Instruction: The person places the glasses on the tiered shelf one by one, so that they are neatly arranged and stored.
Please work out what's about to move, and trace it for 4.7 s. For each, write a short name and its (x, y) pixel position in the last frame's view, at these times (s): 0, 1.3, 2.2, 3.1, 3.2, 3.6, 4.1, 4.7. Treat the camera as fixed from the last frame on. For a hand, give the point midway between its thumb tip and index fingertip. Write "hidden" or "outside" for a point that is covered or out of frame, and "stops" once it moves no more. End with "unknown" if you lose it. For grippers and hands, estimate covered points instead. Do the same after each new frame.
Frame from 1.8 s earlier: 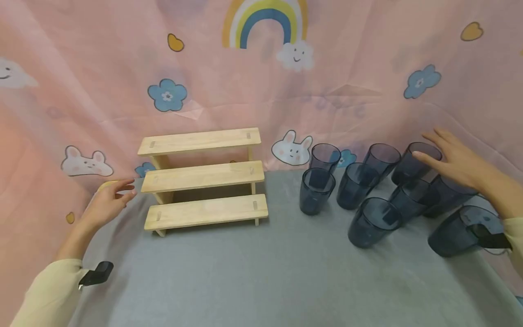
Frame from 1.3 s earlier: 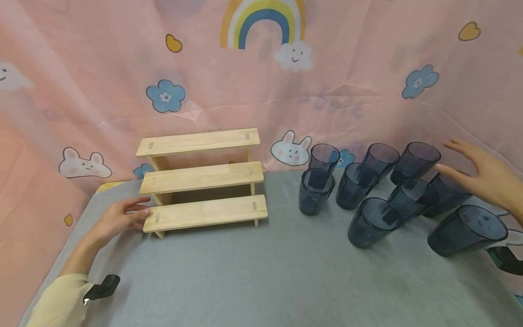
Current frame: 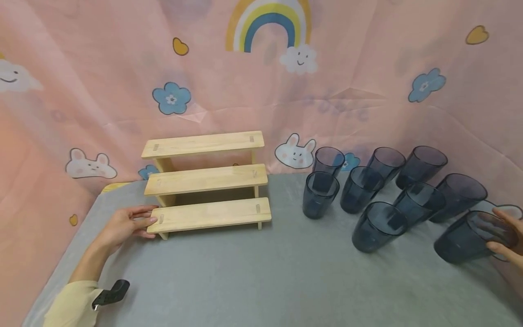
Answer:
dark blue translucent glass: (473, 237) (478, 233) hidden hidden (464, 171) (420, 156) (371, 143) hidden

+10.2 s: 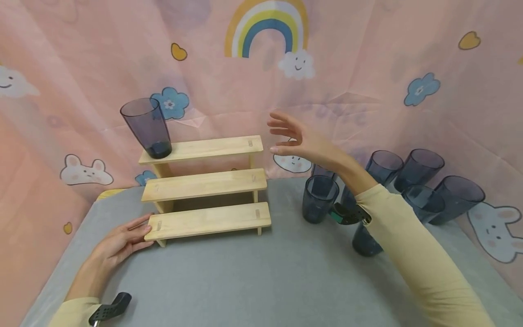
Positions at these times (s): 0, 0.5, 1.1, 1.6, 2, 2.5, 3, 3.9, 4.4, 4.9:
dark blue translucent glass: (367, 239) (367, 239) (367, 239) (367, 239) (367, 239) (382, 231) (381, 231) (371, 216) (353, 196) (326, 183)
right hand: (277, 132) (314, 150) (355, 171) (388, 192) (396, 213) (390, 223) (389, 223) (379, 204) (363, 185) (338, 167)

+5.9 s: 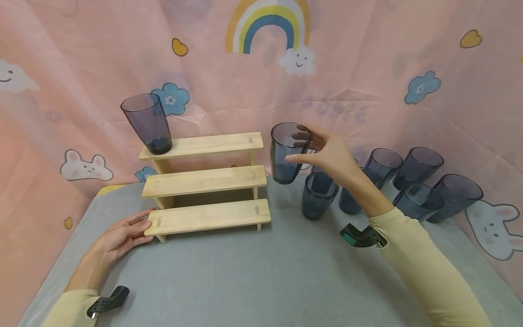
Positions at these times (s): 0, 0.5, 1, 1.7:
dark blue translucent glass: (288, 153) (261, 139) (230, 128) hidden
right hand: (300, 140) (271, 127) (241, 115) unknown

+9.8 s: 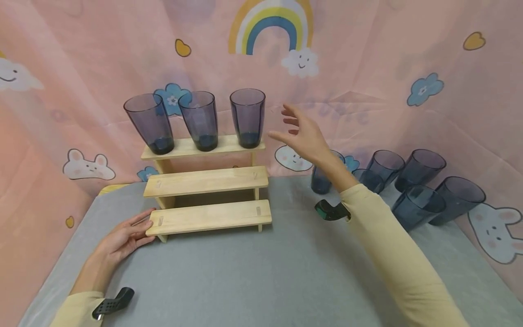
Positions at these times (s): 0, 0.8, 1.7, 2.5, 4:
dark blue translucent glass: (324, 175) (324, 175) (320, 170) (309, 171) (272, 166)
right hand: (284, 120) (334, 154) (328, 162) (317, 162) (284, 156)

